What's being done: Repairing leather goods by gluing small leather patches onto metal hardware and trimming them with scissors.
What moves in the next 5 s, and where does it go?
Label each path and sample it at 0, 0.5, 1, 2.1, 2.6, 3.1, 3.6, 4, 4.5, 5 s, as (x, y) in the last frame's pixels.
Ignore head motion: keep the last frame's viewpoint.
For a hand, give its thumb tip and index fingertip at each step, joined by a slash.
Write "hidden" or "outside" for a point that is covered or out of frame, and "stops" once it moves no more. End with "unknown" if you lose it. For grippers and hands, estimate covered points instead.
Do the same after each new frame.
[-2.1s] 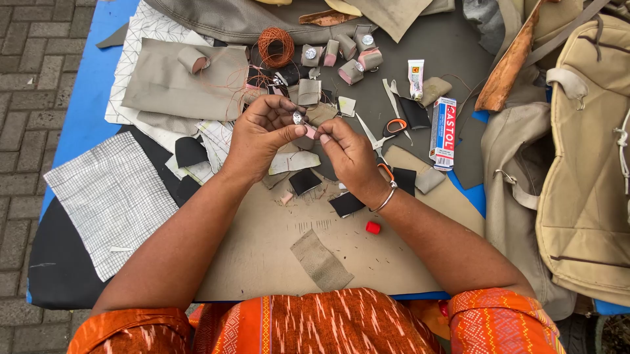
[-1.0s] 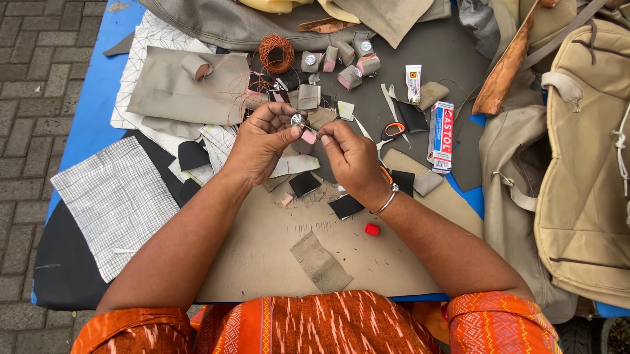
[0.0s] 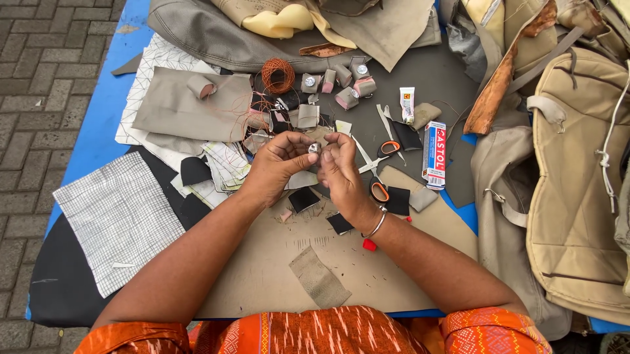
shiny silver button: (314, 148) (312, 150) (318, 158) (300, 138) (307, 141) (302, 141) (317, 155) (319, 159) (321, 164) (321, 164)
sewing needle with orange thread: (314, 146) (313, 141) (328, 142) (321, 149) (318, 152) (313, 148) (323, 148) stops
left hand: (317, 156)/(311, 140) (315, 154)/(313, 141) (321, 164)/(318, 152) (300, 142)/(294, 136) (303, 145)/(295, 143) (303, 147)/(300, 131) (323, 163)/(318, 144) (321, 168)/(317, 152) stops
right hand: (330, 155)/(326, 141) (318, 149)/(319, 136) (340, 130)/(335, 130) (333, 153)/(324, 145) (327, 155)/(319, 152) (321, 152)/(315, 151) (326, 155)/(332, 138) (318, 158)/(313, 155) (331, 142)/(327, 141) (332, 142)/(331, 143)

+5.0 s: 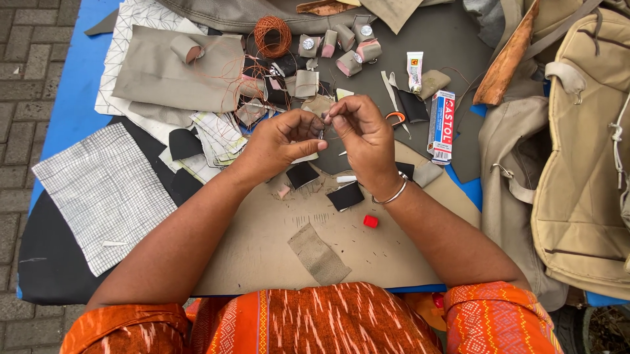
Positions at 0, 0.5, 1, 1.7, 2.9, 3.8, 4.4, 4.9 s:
shiny silver button: (321, 137) (320, 142) (312, 136) (345, 151) (326, 141) stops
sewing needle with orange thread: (327, 120) (349, 103) hidden hidden (336, 115) (331, 116) stops
grey leather roll with pink core: (311, 123) (311, 123) (311, 123) (311, 123) (309, 112) stops
left hand: (324, 145)/(321, 127) (322, 150)/(320, 133) (316, 145)/(313, 131) (317, 147)/(307, 109) (311, 128)/(312, 86) (295, 107)/(299, 103) (305, 115)/(307, 108) (312, 124)/(304, 108)
right hand: (335, 112)/(333, 114) (364, 89)/(365, 90) (413, 61)/(416, 63) (438, 63)/(439, 64) (351, 121)/(338, 115) (349, 121)/(336, 117) (344, 121)/(334, 118) (342, 121)/(336, 123)

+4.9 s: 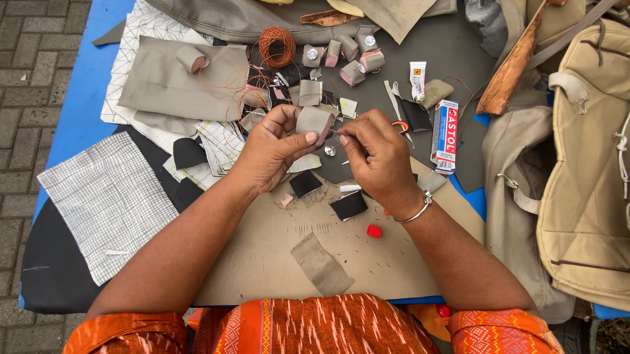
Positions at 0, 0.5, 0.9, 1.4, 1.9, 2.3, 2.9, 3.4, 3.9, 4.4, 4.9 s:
grey leather roll with pink core: (314, 125) (320, 129) (318, 131) (316, 133) (321, 140) (319, 137) (318, 126) (315, 124) stops
left hand: (315, 134)/(307, 118) (323, 138)/(316, 124) (317, 138)/(313, 130) (318, 137)/(316, 130) (323, 146)/(324, 139) (321, 146)/(320, 136) (314, 130)/(304, 124) (311, 127)/(302, 121) (307, 127)/(299, 119) (307, 124)/(301, 119) (306, 125)/(303, 124)
right hand: (345, 131)/(339, 133) (343, 133)/(340, 137) (343, 132)/(341, 136) (344, 132)/(342, 136) (339, 138)/(341, 143) (337, 139)/(335, 140) (338, 136)/(328, 131) (338, 140)/(325, 128) (336, 145)/(322, 128) (335, 149)/(325, 133) (332, 146)/(327, 136)

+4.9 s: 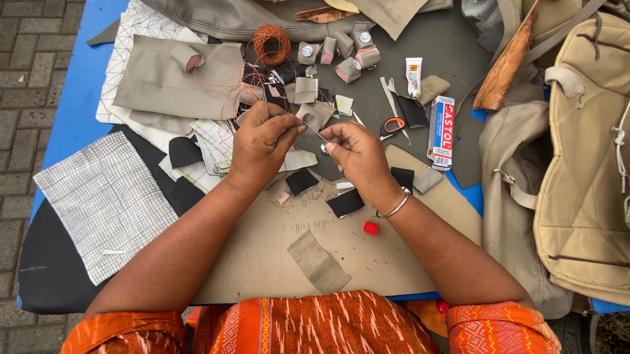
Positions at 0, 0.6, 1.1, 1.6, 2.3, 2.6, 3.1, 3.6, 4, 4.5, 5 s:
grey leather roll with pink core: (310, 119) (315, 118) (320, 122) (323, 128) (312, 116) (314, 120) (314, 117) (316, 120) (321, 123) (306, 115) (318, 124)
left hand: (301, 123)/(298, 123) (299, 126)/(302, 125) (304, 128)/(305, 126) (311, 132)/(310, 131) (297, 118)/(297, 118) (299, 124)/(302, 122) (302, 124)/(294, 115) (302, 125)/(304, 127) (309, 130)/(312, 132) (291, 117)/(293, 118) (305, 126)/(306, 128)

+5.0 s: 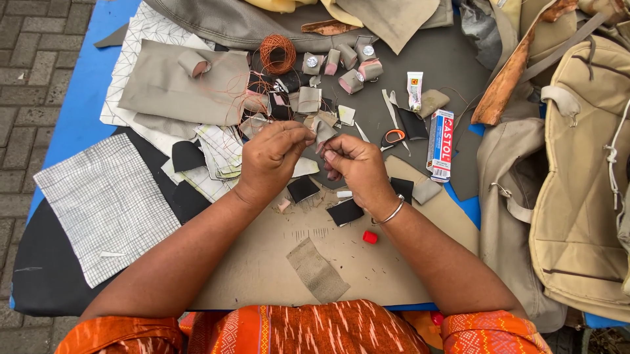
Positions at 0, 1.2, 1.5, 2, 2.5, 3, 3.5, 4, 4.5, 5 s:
shiny silver button: hidden hidden hidden (316, 137) (328, 150) (339, 164) stops
sewing needle with orange thread: hidden (312, 144) hidden hidden hidden hidden (332, 136) (317, 143) (326, 138) (334, 134)
grey leather roll with pink core: (322, 133) (312, 127) (317, 127) (314, 134) (312, 141) (316, 139) (326, 151) stops
left hand: (309, 135)/(311, 136) (301, 130)/(303, 129) (305, 132)/(310, 133) (306, 132)/(311, 137) (304, 139)/(310, 139) (320, 150)/(315, 122) (323, 151)/(324, 141) (319, 147)/(316, 141) (319, 148)/(321, 147) (324, 148)/(323, 142)
right hand: (325, 153)/(322, 153) (320, 150)/(315, 146) (329, 132)/(323, 112) (322, 134)/(320, 134) (321, 142)/(315, 137) (328, 129)/(328, 135) (336, 129)/(337, 136) (320, 143)/(322, 139) (321, 150)/(323, 151) (333, 131)/(335, 134)

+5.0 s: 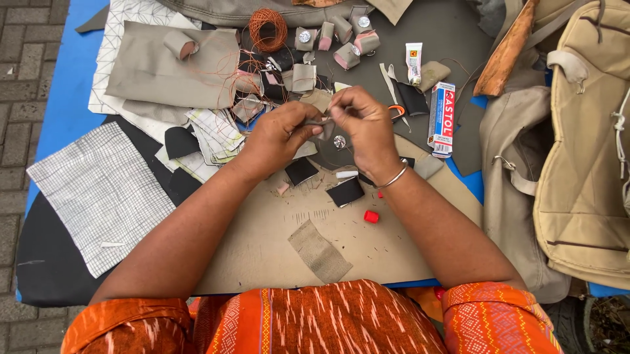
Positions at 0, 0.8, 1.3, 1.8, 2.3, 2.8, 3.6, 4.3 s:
shiny silver button: (340, 142) (340, 143) (341, 142) (325, 139) (309, 136) (321, 110) (287, 120) (309, 95)
sewing needle with orange thread: (332, 111) (360, 85) (361, 79) (407, 41) hidden hidden (334, 103) hidden
grey leather roll with pink core: (322, 127) (328, 132) (327, 132) (317, 128) (312, 118) (310, 117) (296, 108) (310, 103)
left hand: (322, 126)/(321, 121) (326, 127)/(326, 122) (325, 132)/(321, 128) (314, 123)/(318, 118) (305, 111)/(309, 109) (307, 111)/(309, 107) (285, 97)/(283, 90) (296, 101)/(302, 99)
right hand: (331, 108)/(333, 111) (347, 95)/(350, 95) (344, 96)/(345, 93) (395, 63)/(394, 66) (314, 138)/(309, 127) (328, 103)/(327, 103) (336, 108)/(329, 95) (323, 113)/(328, 127)

